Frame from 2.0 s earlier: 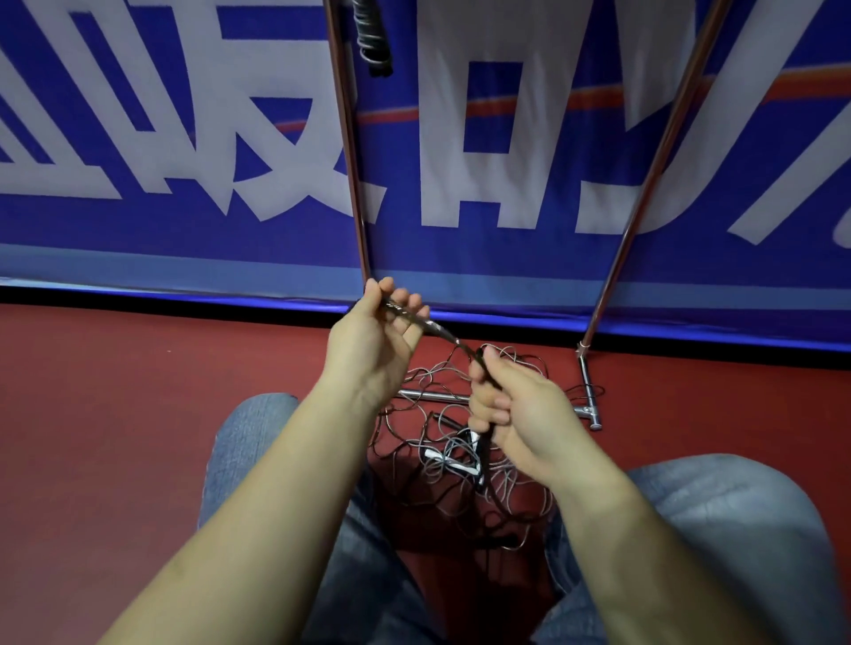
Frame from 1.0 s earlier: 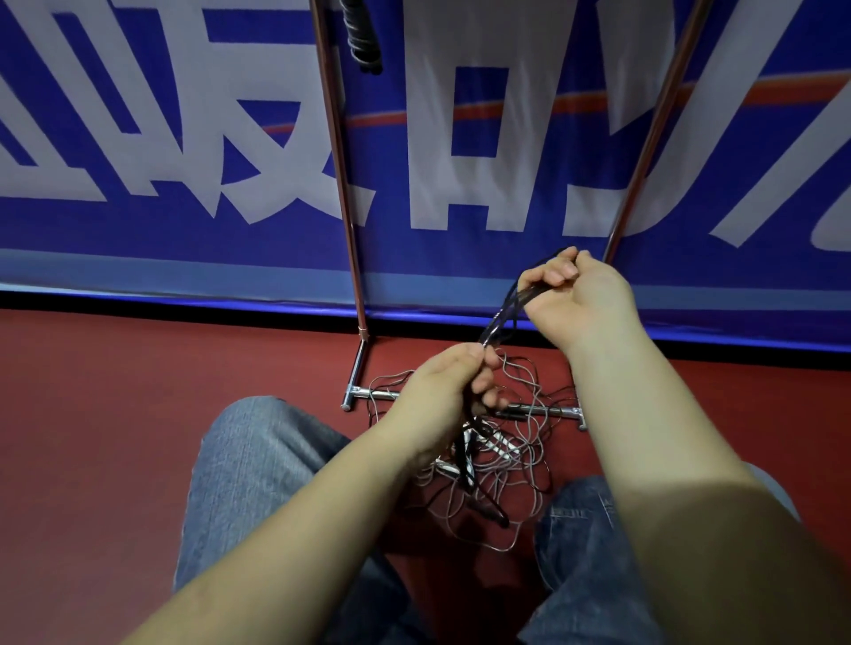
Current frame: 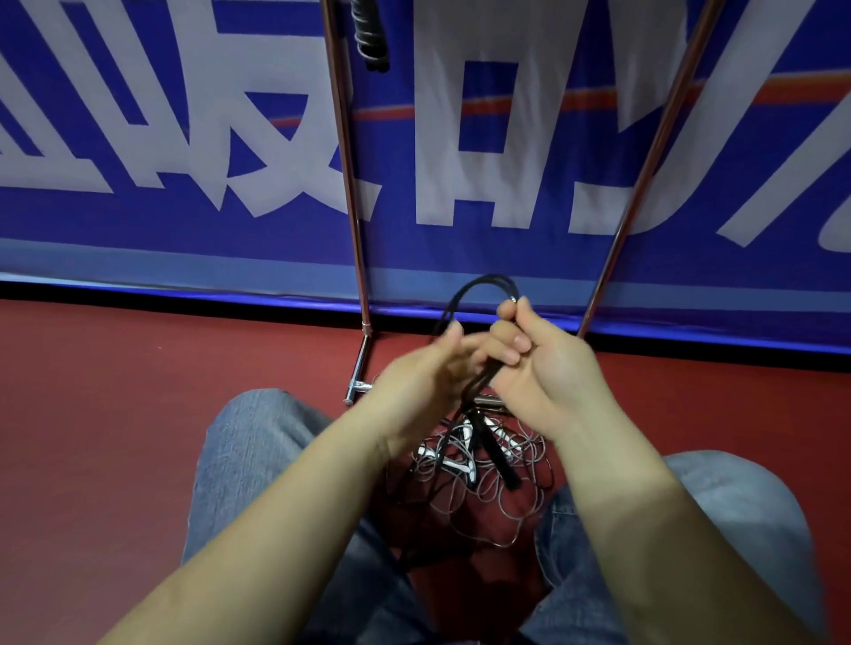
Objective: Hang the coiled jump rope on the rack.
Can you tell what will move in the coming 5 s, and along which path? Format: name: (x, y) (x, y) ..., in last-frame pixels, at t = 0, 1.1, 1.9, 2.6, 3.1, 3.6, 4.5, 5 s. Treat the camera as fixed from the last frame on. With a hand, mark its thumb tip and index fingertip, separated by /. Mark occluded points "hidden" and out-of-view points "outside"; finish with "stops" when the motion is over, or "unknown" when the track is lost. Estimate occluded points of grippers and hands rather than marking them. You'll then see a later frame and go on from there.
black jump rope: (479, 392) (465, 398) (509, 384) (463, 415) (481, 419) (493, 398) (423, 358) (397, 365)
left hand: (462, 326)/(503, 342) (384, 338)/(402, 352) (494, 393)/(513, 398) (475, 378)/(487, 393) (492, 406)/(507, 416) (507, 438)/(531, 430) (435, 345)/(449, 350) (407, 350)/(418, 358)
right hand: (515, 296)/(505, 309) (457, 410)/(454, 432) (525, 334)/(503, 339) (507, 351)/(498, 324) (531, 338)/(505, 361) (545, 326)/(523, 348) (470, 373)/(458, 411) (458, 400)/(489, 447)

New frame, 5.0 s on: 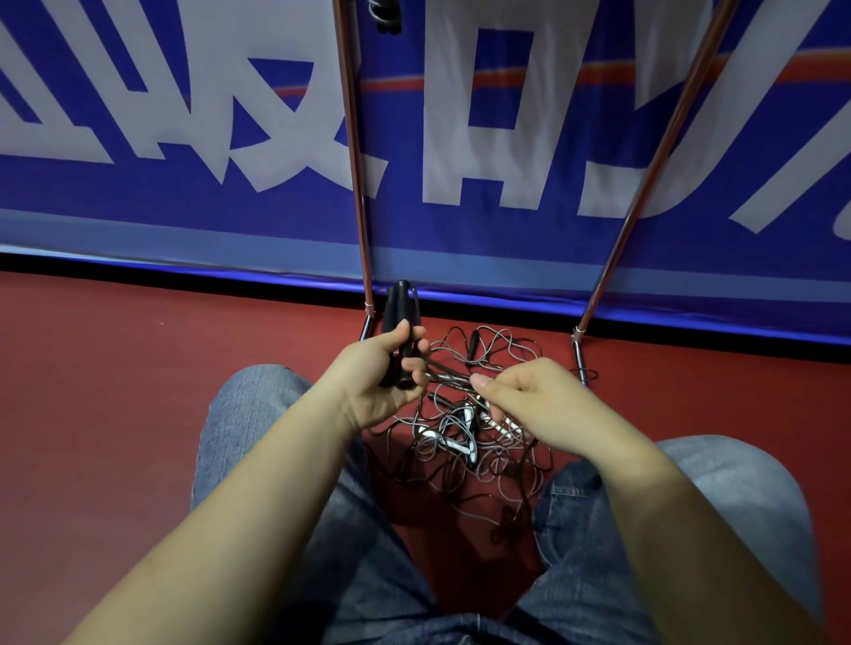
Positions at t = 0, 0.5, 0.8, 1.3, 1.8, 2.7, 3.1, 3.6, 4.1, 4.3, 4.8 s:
black jump rope: (404, 340) (457, 414) (473, 392) (471, 380) (489, 355) (448, 350) (421, 383) (456, 392) (444, 346) (433, 341) (463, 412)
left hand: (414, 326)/(426, 334) (459, 441)/(457, 443) (473, 425)/(486, 431) (486, 360)/(509, 406) (490, 378)/(471, 374) (421, 310)/(432, 329) (402, 333)/(409, 341) (426, 360)/(468, 349) (403, 339)/(436, 336) (394, 317)/(425, 323) (444, 371)/(461, 395)
right hand: (466, 376)/(496, 423) (442, 375)/(458, 380) (481, 311)/(452, 361) (479, 321)/(464, 339) (510, 295)/(488, 319) (411, 360)/(419, 413) (392, 391)/(418, 419) (453, 346)/(448, 389) (417, 369)/(417, 424) (410, 379)/(412, 433) (468, 358)/(484, 387)

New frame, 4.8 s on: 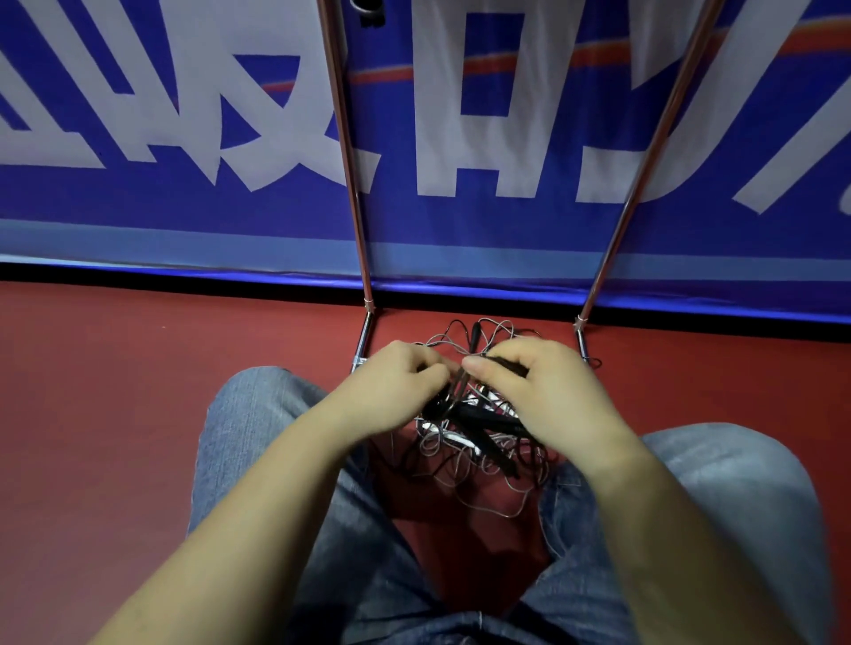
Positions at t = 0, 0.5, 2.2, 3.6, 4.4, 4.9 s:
black jump rope: (459, 410) (478, 364) (467, 359) (464, 395) (438, 292) (436, 319)
left hand: (439, 368)/(456, 392) (443, 348)/(480, 345) (437, 343)/(471, 349) (453, 333)/(466, 365) (395, 254)/(420, 269) (415, 278)/(426, 299)
right hand: (462, 354)/(479, 384) (455, 380)/(480, 402) (463, 384)/(479, 395) (478, 377)/(505, 427) (451, 330)/(416, 354) (459, 302)/(455, 299)

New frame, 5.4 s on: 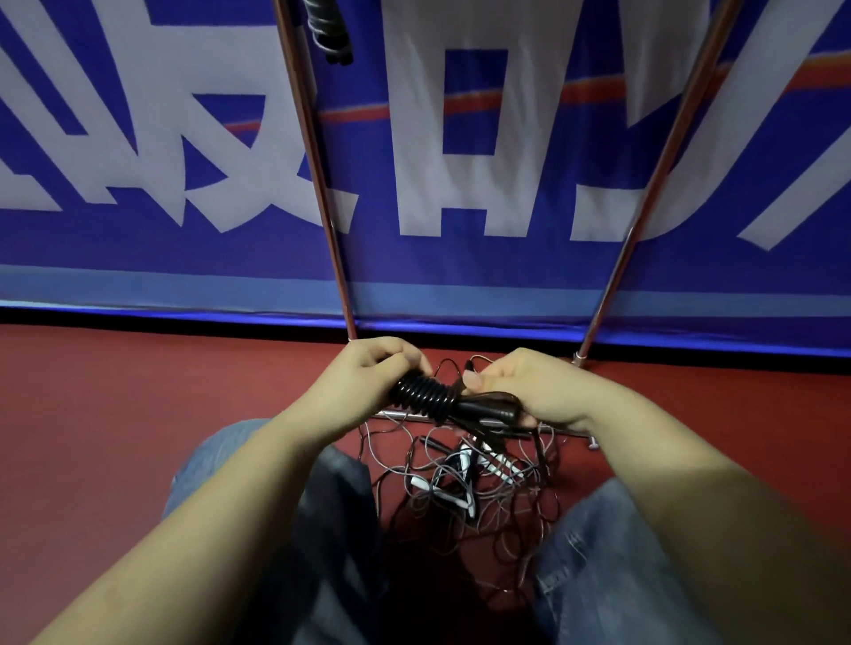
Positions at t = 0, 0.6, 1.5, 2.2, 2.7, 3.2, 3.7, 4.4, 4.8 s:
black jump rope: (439, 399) (429, 348) (447, 373) (424, 370) (444, 425) (459, 455) (465, 404) (432, 375) (446, 412)
left hand: (412, 352)/(425, 375) (408, 355)/(418, 356) (463, 410)/(466, 408) (438, 405)/(432, 396) (430, 468)/(426, 459) (439, 500)/(449, 483) (458, 458)/(469, 443) (437, 415)/(433, 407) (431, 458)/(429, 446)
right hand: (454, 374)/(457, 418) (456, 363)/(457, 376) (455, 375)/(453, 394) (457, 384)/(456, 393) (448, 404)/(458, 402) (449, 417)/(487, 436) (457, 371)/(469, 389) (464, 388)/(476, 399) (459, 394)/(470, 398)

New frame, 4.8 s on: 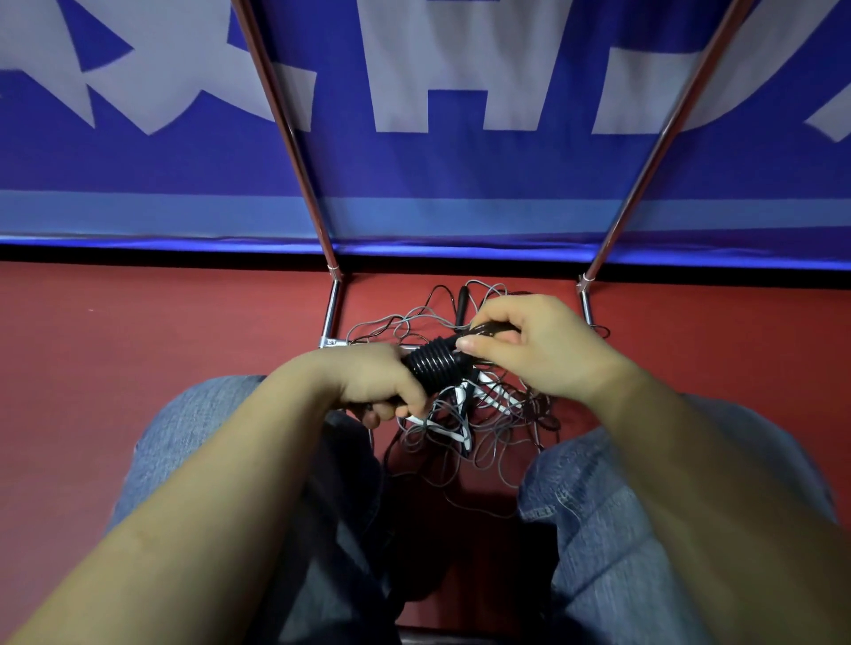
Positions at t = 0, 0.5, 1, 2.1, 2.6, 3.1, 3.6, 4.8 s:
black jump rope: (436, 364) (444, 400) (460, 385) (437, 327) (440, 328) (414, 388) (331, 346) (403, 458)
left hand: (419, 419)/(416, 405) (415, 446)/(420, 425) (435, 454)/(452, 435) (455, 385)/(454, 365) (447, 368)/(444, 351) (463, 463)/(470, 425) (381, 423)/(386, 405) (386, 628)/(404, 548)
right hand: (453, 342)/(468, 346) (451, 386)/(472, 377) (448, 328)/(466, 369) (455, 302)/(450, 318) (452, 301)/(480, 345) (420, 327)/(436, 385) (432, 423)/(423, 433) (447, 398)/(482, 478)

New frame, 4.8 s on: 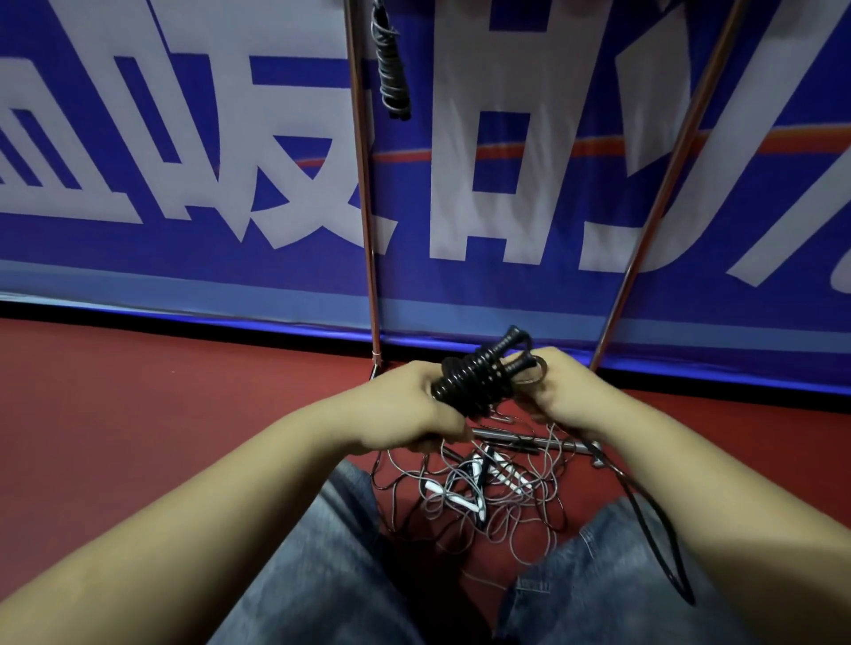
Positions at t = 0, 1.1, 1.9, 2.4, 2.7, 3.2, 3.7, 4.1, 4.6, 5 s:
black jump rope: (472, 382) (476, 420) (431, 348) (437, 383) (455, 419) (456, 396) (439, 378) (433, 375) (453, 382) (450, 403)
left hand: (466, 440)/(472, 420) (447, 462)/(454, 457) (447, 391)/(451, 378) (434, 430)/(434, 425) (432, 477)/(440, 472) (466, 440)/(490, 437) (463, 404)/(491, 402) (464, 396)/(490, 395) (490, 418)/(465, 381) (445, 334)/(491, 394)
right hand: (489, 371)/(507, 393) (438, 308)/(464, 340) (495, 356)/(504, 385) (461, 358)/(501, 373) (451, 343)/(482, 360) (466, 333)/(467, 363) (471, 313)/(439, 347) (458, 350)/(474, 376) (467, 369)/(498, 396) (436, 372)/(494, 402)

